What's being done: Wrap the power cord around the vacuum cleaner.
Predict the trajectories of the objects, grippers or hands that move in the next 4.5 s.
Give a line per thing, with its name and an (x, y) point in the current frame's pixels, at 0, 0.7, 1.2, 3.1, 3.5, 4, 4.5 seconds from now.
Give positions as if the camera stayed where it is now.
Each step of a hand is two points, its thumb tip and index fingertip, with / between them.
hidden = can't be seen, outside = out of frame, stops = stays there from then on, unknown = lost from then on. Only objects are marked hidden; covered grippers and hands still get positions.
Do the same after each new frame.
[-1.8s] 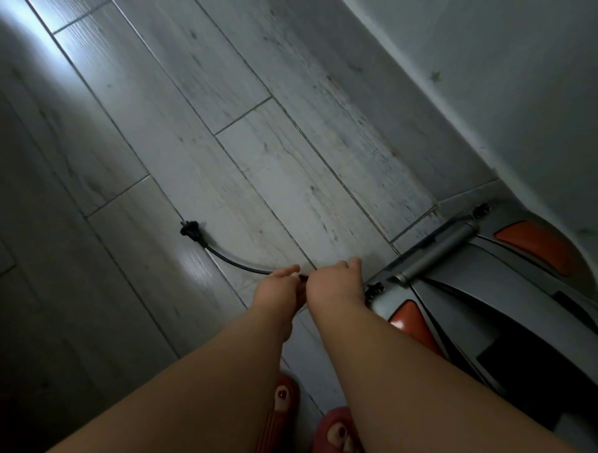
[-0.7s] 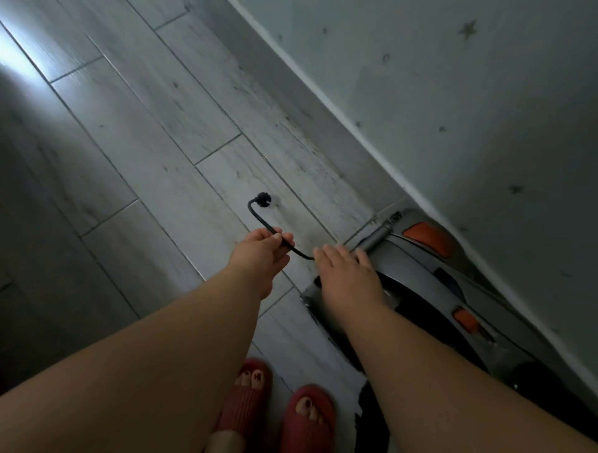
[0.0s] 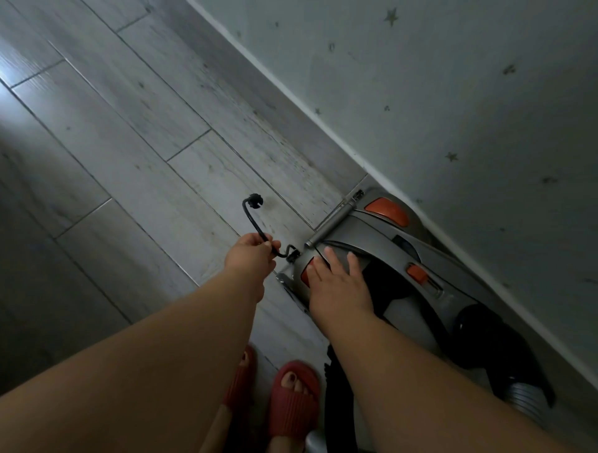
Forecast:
black power cord with plug: (260, 232) (256, 228) (266, 237) (225, 269) (224, 267) (231, 247) (242, 204)
left hand: (266, 245)/(271, 238) (268, 242)/(269, 229) (268, 237)/(273, 229) (265, 282)/(266, 276) (264, 277)/(265, 276) (263, 256)/(263, 250) (251, 206)/(252, 204)
right hand: (313, 282)/(311, 252) (318, 298)/(310, 261) (314, 296)/(311, 261) (297, 276)/(293, 252) (282, 268)/(278, 240) (282, 269)/(279, 241) (284, 279)/(281, 241)

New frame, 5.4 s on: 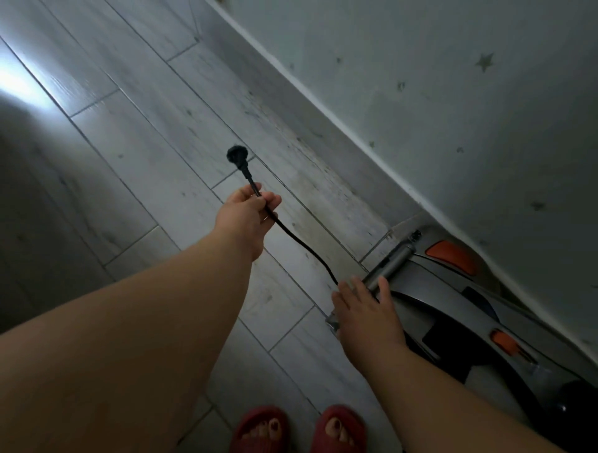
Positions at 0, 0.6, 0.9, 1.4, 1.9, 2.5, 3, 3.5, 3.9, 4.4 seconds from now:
black power cord with plug: (279, 223) (310, 228) (327, 260) (329, 270) (316, 262) (313, 272) (301, 268) (303, 273) (310, 270) (286, 191)
left hand: (263, 202)/(264, 188) (298, 222)/(302, 209) (321, 259)/(325, 246) (312, 280)/(325, 268) (336, 267)/(333, 265) (323, 270)/(326, 278) (308, 266)/(309, 269) (296, 251)/(301, 258) (306, 262)/(312, 261) (256, 168)/(264, 165)
right hand: (338, 317)/(335, 278) (360, 330)/(357, 283) (380, 352)/(377, 306) (377, 363)/(375, 316) (375, 365)/(374, 316) (384, 369)/(372, 318) (377, 355)/(370, 315) (351, 313)/(349, 297) (356, 324)/(347, 295) (359, 332)/(351, 296)

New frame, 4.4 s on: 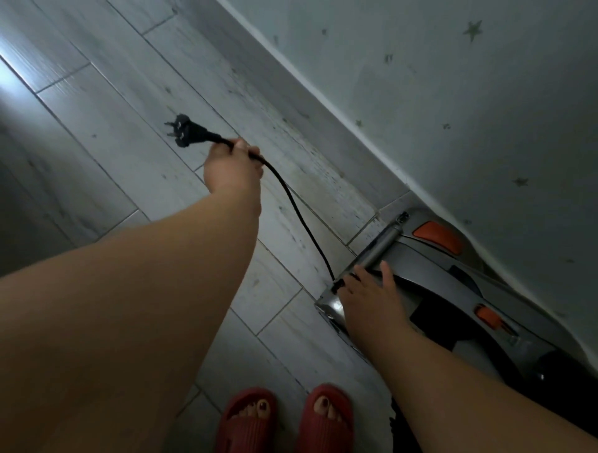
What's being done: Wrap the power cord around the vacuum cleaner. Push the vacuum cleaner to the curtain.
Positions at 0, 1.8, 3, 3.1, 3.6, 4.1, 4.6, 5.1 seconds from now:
black power cord with plug: (271, 168) (329, 284) hidden hidden hidden hidden hidden hidden
gray canister vacuum cleaner with orange buttons: (458, 322) (458, 322) (452, 320) (448, 321) (441, 314) (395, 268) hidden hidden
left hand: (238, 144)/(247, 140) (297, 256)/(293, 248) (452, 355)/(416, 322) (453, 359)/(417, 324) (435, 357)/(416, 314) (381, 312)/(364, 264) unknown
right hand: (345, 311)/(338, 276) (367, 343)/(358, 304) (470, 329)/(447, 274) (469, 325)/(441, 269) (454, 320)/(434, 253) (399, 261)/(375, 177) unknown

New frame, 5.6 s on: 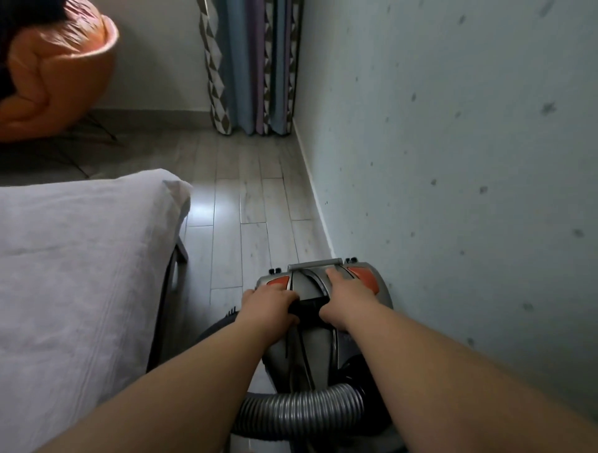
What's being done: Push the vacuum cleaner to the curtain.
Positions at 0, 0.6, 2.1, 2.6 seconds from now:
gray canister vacuum cleaner with orange buttons: (318, 341) (287, 175) (272, 125) (274, 138)
left hand: (299, 314)/(300, 294) (272, 160)/(272, 155) (265, 118)/(266, 117) (268, 130)/(268, 131)
right hand: (328, 310)/(328, 266) (291, 157)/(292, 141) (273, 121)/(276, 113) (274, 133)/(278, 127)

